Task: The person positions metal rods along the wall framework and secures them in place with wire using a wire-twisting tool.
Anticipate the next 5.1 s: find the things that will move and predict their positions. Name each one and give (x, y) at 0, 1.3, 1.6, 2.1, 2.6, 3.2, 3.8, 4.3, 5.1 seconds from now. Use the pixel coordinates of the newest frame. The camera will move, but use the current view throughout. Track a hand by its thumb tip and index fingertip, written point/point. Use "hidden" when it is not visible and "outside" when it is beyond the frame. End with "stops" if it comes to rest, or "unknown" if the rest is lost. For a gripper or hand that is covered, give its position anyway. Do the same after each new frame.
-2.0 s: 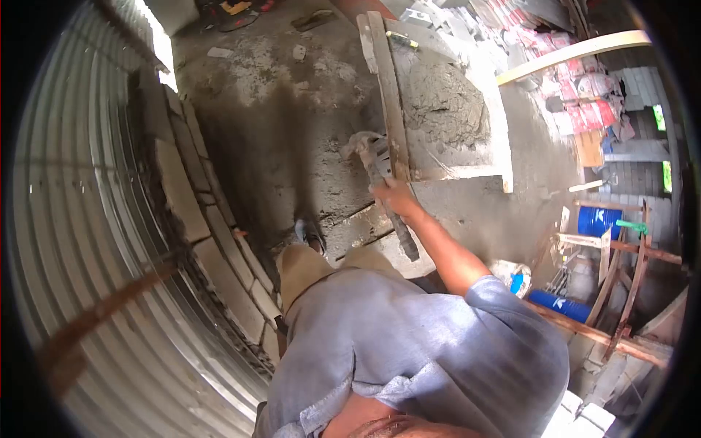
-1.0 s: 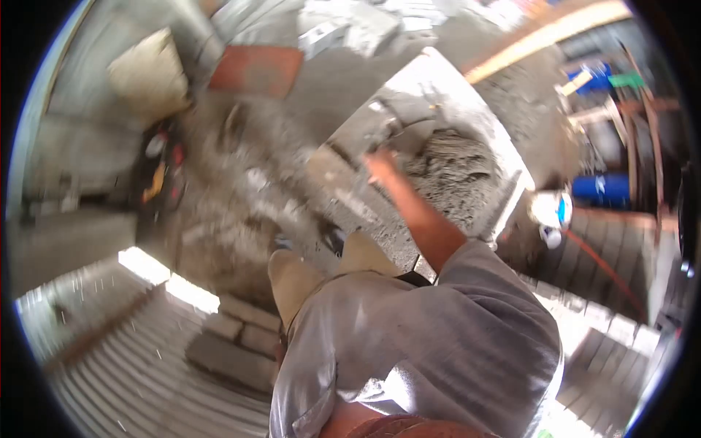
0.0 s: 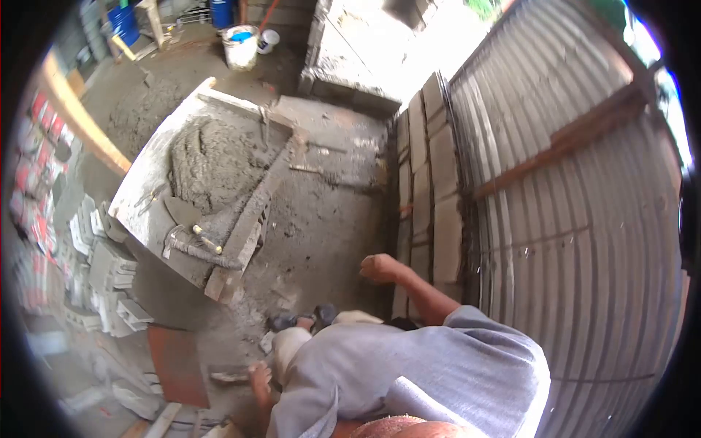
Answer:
long steel rebar rod: hidden hidden hidden outside outside (446, 24) (503, 98) (471, 133) (548, 103)
shorter steel rebar rod: hidden hidden hidden hidden hidden (430, 53) (466, 111) (454, 145) (410, 244)
left hand: (261, 360)/(259, 359) (386, 22)/(383, 26) outside outside outside (440, 44)/(439, 44) (455, 111)/(461, 115) (464, 131)/(470, 138) (540, 115)/(541, 119)
right hand: (367, 273)/(367, 272) (430, 226)/(428, 231) (428, 217)/(427, 222) (428, 220)/(427, 224) (430, 158)/(427, 161) (469, 71)/(475, 78) (480, 98)/(473, 103) (442, 150)/(440, 157) (418, 227)/(412, 229)

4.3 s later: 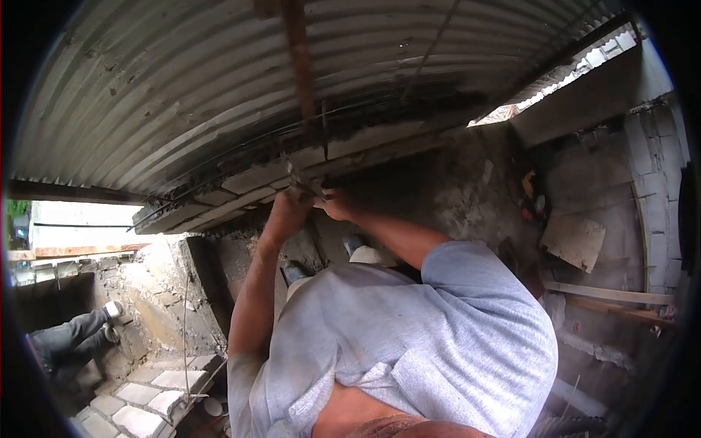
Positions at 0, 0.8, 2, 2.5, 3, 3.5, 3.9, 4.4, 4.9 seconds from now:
long steel rebar rod: (296, 177) (349, 46) hidden hidden (342, 1) outside outside outside (331, 5)
shorter steel rebar rod: (311, 192) (438, 198) hidden hidden (468, 165) (449, 169) (455, 162) (458, 157) (449, 156)
left hand: (313, 197)/(312, 178) (339, 65)/(333, 58) unknown
right hand: (311, 200)/(313, 194) (416, 193)/(414, 196) unknown

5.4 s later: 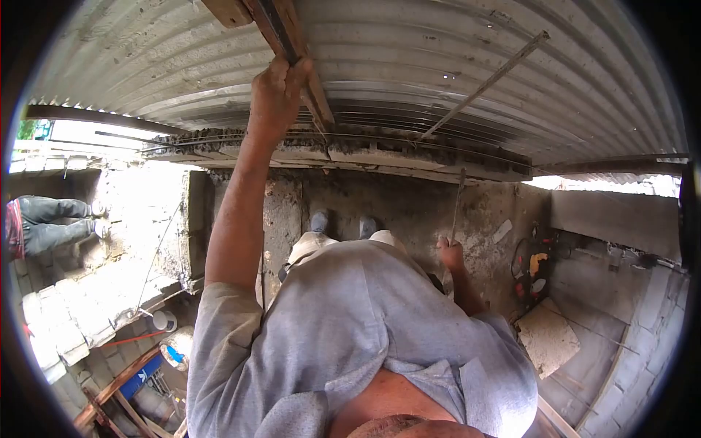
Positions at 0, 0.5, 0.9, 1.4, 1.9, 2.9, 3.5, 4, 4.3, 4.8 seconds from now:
long steel rebar rod: (285, 42) (283, 35) (283, 35) (284, 9) outside (306, 44) (302, 64) stops
shorter steel rebar rod: (456, 217) (454, 220) (455, 215) (448, 210) (452, 212) (370, 194) (291, 184) (278, 165) (269, 179) (256, 203)
left hand: (306, 62)/(302, 57) (305, 48)/(301, 50) (306, 48)/(300, 48) (301, 47)/(295, 42) (310, 51)/(300, 60) (284, 169)/(277, 158) (214, 290)/(209, 286) (259, 334)/(258, 333) (271, 338)/(271, 339) (304, 340)/(303, 340)
right hand: (440, 235)/(439, 240) (438, 241)/(437, 248) (437, 237)/(437, 243) (434, 235)/(434, 242) (432, 233)/(432, 241) (357, 214)/(363, 220) (266, 188)/(280, 191) (261, 177)/(268, 180) (254, 190)/(262, 196) (238, 209)/(247, 218)

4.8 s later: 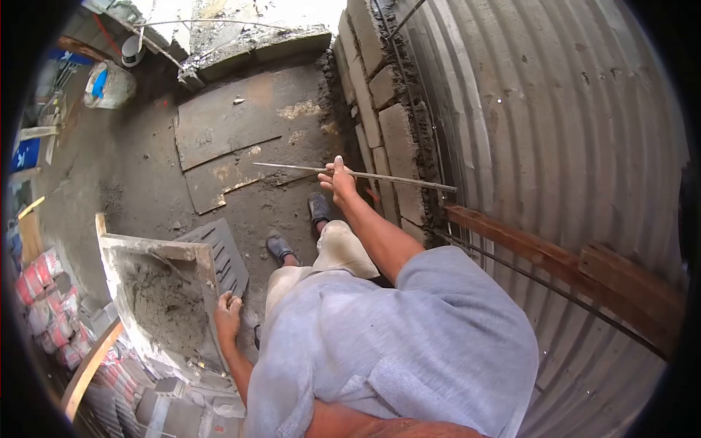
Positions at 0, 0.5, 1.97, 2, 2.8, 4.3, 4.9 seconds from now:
long steel rebar rod: (537, 279) (537, 279) (537, 279) (537, 279) (537, 279) (537, 279) (511, 239)
shorter steel rebar rod: (356, 174) (373, 161) (362, 129) stops
short metal twisting/bending tool: hidden hidden hidden hidden (277, 281) (410, 278) (424, 282)
piece of thin tie wire: hidden hidden (178, 276) (178, 276) (269, 283) (404, 234) hidden
left hand: (237, 298)/(230, 289) (245, 319)/(238, 314) (194, 360)/(193, 357) (192, 360)/(192, 357) (265, 304)/(266, 292) (411, 256)/(417, 249) (438, 225)/(436, 221)
right hand: (341, 153)/(330, 162) (383, 147)/(375, 155) (166, 260)/(159, 257) (165, 262)/(160, 259) (281, 299)/(283, 296) (406, 273)/(403, 275) (421, 286)/(423, 280)

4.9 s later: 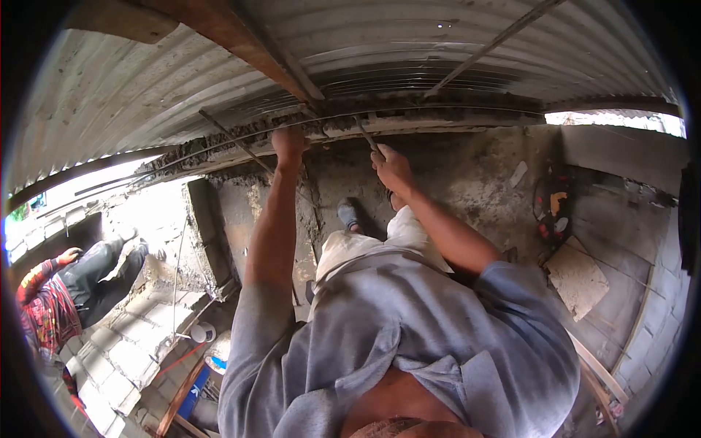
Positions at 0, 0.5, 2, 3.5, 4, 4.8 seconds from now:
long steel rebar rod: (279, 55) (265, 52) (273, 64) (206, 97) (197, 135) (206, 139)
short metal twisting/bending tool: (373, 146) (364, 138) (340, 149) (347, 156) (350, 147) (353, 150)
left hand: (303, 126)/(301, 126) (310, 121)/(309, 121) (308, 118)/(306, 116) (321, 124)/(328, 123) (325, 122)/(329, 120) (327, 116)/(335, 123)
right hand: (373, 153)/(373, 145) (360, 136)/(355, 128) (339, 151)/(334, 145) (339, 144)/(338, 155) (347, 144)/(341, 149) (348, 139)/(338, 149)

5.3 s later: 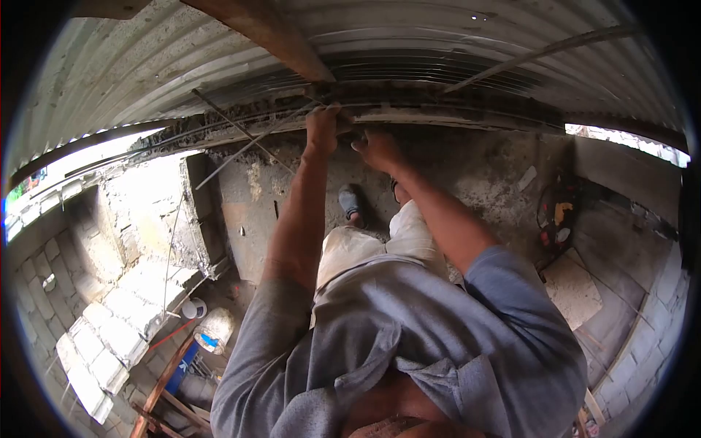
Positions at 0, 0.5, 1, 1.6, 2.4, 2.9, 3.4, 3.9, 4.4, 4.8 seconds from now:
long steel rebar rod: (252, 142) (247, 144) (234, 146) (181, 137) (188, 140) (184, 142) (182, 137) (154, 121) (155, 136) (143, 144)
short metal twisting/bending tool: (358, 131) (350, 121) (352, 122) (345, 124) stops
left hand: (337, 102)/(344, 106) (289, 121)/(306, 120) (214, 148)/(250, 138) (173, 133)/(215, 110) (198, 122)/(219, 113) (194, 128)/(211, 118) (194, 138)/(211, 124) (170, 121)/(183, 111) (169, 109)/(149, 140) (166, 124)/(161, 126)
right hand: (356, 140)/(364, 130) (351, 139)/(361, 138) (352, 140)/(364, 141) (344, 144)/(357, 148) (345, 144)/(358, 146) (344, 144)/(357, 147) (345, 144)/(356, 146) (344, 145)/(354, 150) (346, 145)/(358, 147) (348, 146)/(357, 145)

